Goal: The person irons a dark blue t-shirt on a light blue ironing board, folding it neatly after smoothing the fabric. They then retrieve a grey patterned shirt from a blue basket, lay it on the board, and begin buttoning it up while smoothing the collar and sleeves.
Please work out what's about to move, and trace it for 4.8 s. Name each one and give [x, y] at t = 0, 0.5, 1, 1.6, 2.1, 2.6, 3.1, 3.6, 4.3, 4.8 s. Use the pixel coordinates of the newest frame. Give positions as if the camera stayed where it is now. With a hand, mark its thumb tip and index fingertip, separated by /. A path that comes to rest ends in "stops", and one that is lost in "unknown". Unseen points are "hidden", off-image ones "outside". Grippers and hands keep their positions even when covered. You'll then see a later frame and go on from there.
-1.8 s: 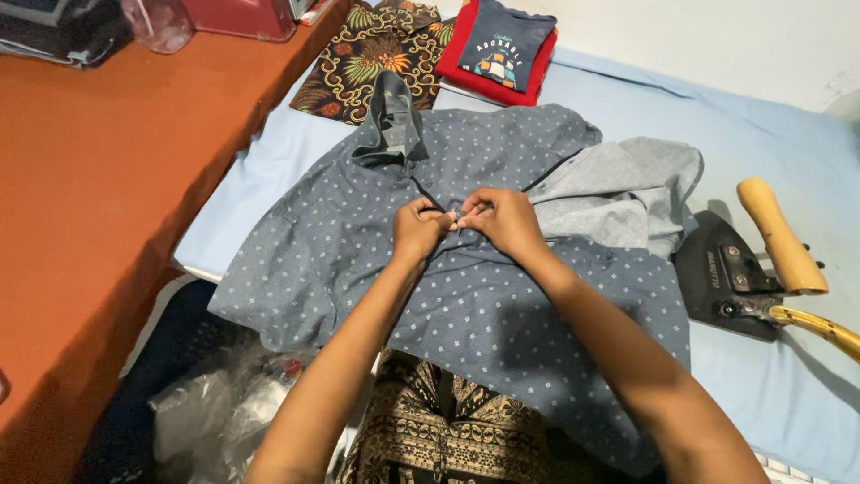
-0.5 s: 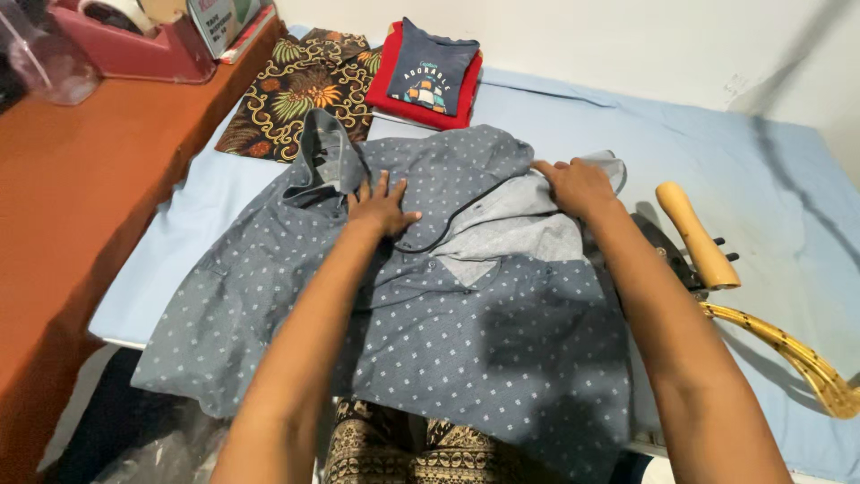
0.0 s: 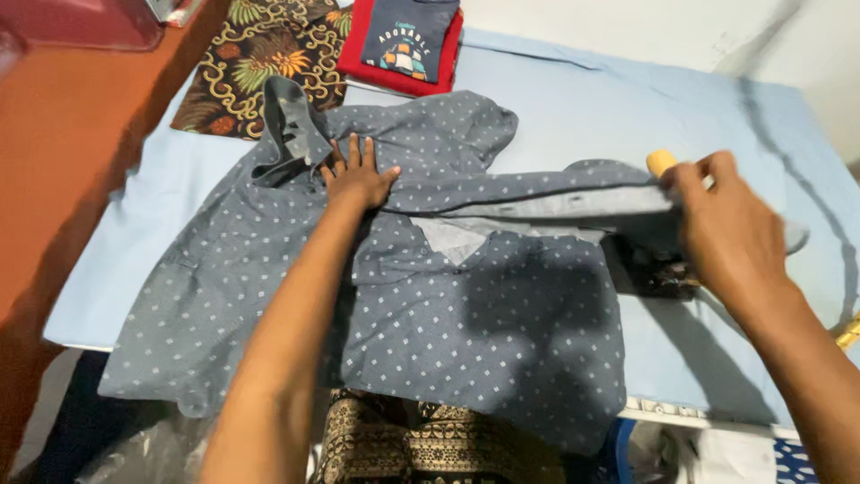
grey patterned button-up shirt: [403, 249] [416, 257] [410, 260] [401, 274] [402, 256] [398, 260] [393, 261] [394, 263] [397, 266] [403, 282]
left hand: [398, 169]/[367, 137] [370, 239]/[350, 188] [350, 226]/[333, 188] [372, 244]/[380, 212] [437, 247]/[421, 246] [428, 244]/[427, 248] [429, 244]/[430, 247] [428, 239]/[415, 233] [427, 238]/[405, 223] [431, 204]/[422, 175]
right hand: [681, 214]/[673, 185] [623, 332]/[644, 332] [629, 318]/[654, 313] [604, 322]/[607, 302] [446, 236]/[445, 232] [447, 242]/[446, 236] [444, 237]/[444, 240] [439, 250]/[439, 238] [440, 236]/[438, 236] [517, 218]/[514, 190]

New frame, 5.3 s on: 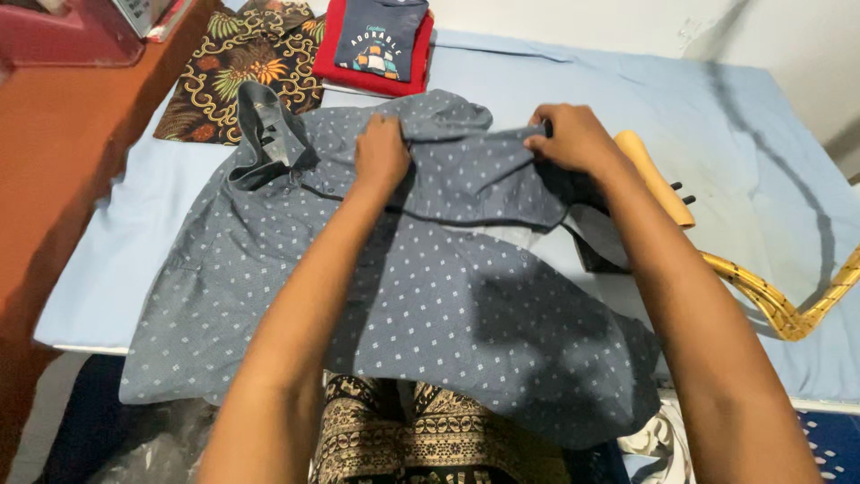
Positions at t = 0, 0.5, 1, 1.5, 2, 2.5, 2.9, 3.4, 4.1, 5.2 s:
left hand: [405, 144]/[399, 129] [439, 257]/[431, 193] [408, 267]/[399, 213] [454, 251]/[440, 244] [470, 246]/[459, 242] [466, 241]/[463, 241] [465, 243]/[463, 244] [464, 237]/[452, 236] [468, 248]/[443, 227] [363, 165]/[371, 134]
right hand: [530, 146]/[537, 131] [516, 232]/[524, 193] [547, 229]/[544, 218] [493, 243]/[486, 221] [493, 241]/[481, 229] [483, 242]/[481, 231] [477, 245]/[479, 236] [471, 249]/[479, 238] [494, 229]/[497, 224] [657, 207]/[646, 189]

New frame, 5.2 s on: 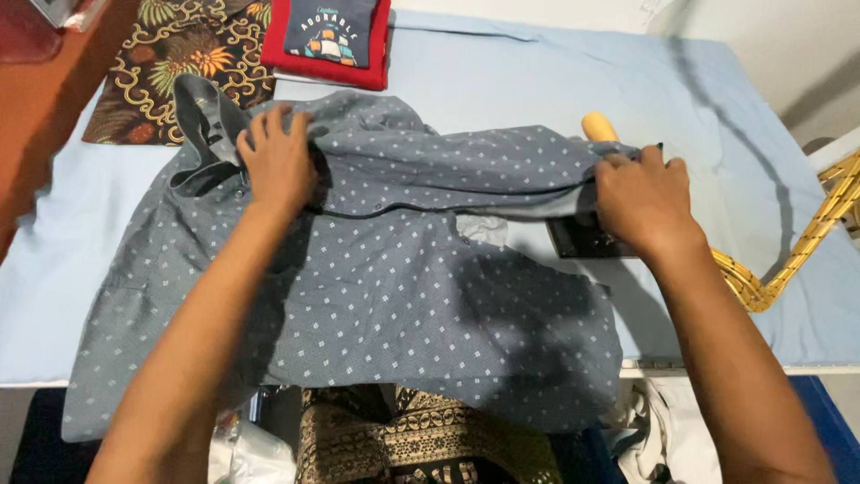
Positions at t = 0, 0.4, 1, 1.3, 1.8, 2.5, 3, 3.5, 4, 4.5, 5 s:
grey patterned button-up shirt: [356, 255] [340, 261] [349, 254] [339, 256] [340, 255] [347, 246] [342, 242] [344, 246] [359, 253] [352, 251] [348, 253]
left hand: [304, 153]/[309, 119] [454, 318]/[469, 286] [451, 259]/[445, 244] [449, 255]/[443, 243] [453, 246]/[448, 241] [450, 190]/[450, 185] [444, 185]/[441, 191] [452, 200]/[441, 203] [500, 296]/[505, 288] [481, 253]/[467, 248] [481, 246]/[463, 244]
right hand: [606, 181]/[594, 163] [558, 290]/[554, 289] [474, 225]/[472, 217] [463, 240]/[461, 222] [468, 235]/[471, 223] [462, 179]/[469, 169] [452, 193]/[455, 182] [466, 191]/[468, 189] [548, 234]/[544, 218] [528, 224]/[523, 217] [508, 236]/[512, 223]

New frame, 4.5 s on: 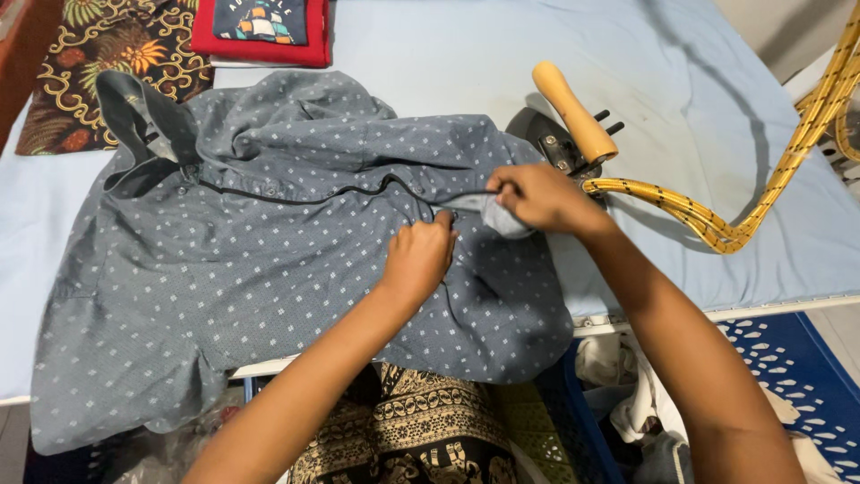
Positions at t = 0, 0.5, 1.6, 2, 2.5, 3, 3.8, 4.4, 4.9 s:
grey patterned button-up shirt: [309, 242] [308, 245] [314, 244] [312, 238] [313, 247] [307, 256] [314, 212] [314, 212] [319, 240]
black iron with wooden handle and yellow cord: [564, 138] [564, 138] [564, 138] [564, 138] [564, 138] [564, 138] [610, 158] [695, 163] [695, 163]
left hand: [455, 233]/[442, 229] [456, 226]/[439, 227] [474, 217]/[470, 213] [474, 221]/[471, 215] [457, 223]/[458, 235] [457, 226]/[449, 233] [471, 241]/[430, 175] [494, 230]/[467, 170] [186, 238]/[132, 216]
right hand: [498, 199]/[493, 192] [480, 213]/[483, 200] [488, 208]/[490, 214] [489, 214]/[488, 218] [466, 228]/[476, 222] [472, 213]/[471, 221] [638, 167]/[621, 123] [547, 214]/[555, 171] [511, 245]/[503, 214]

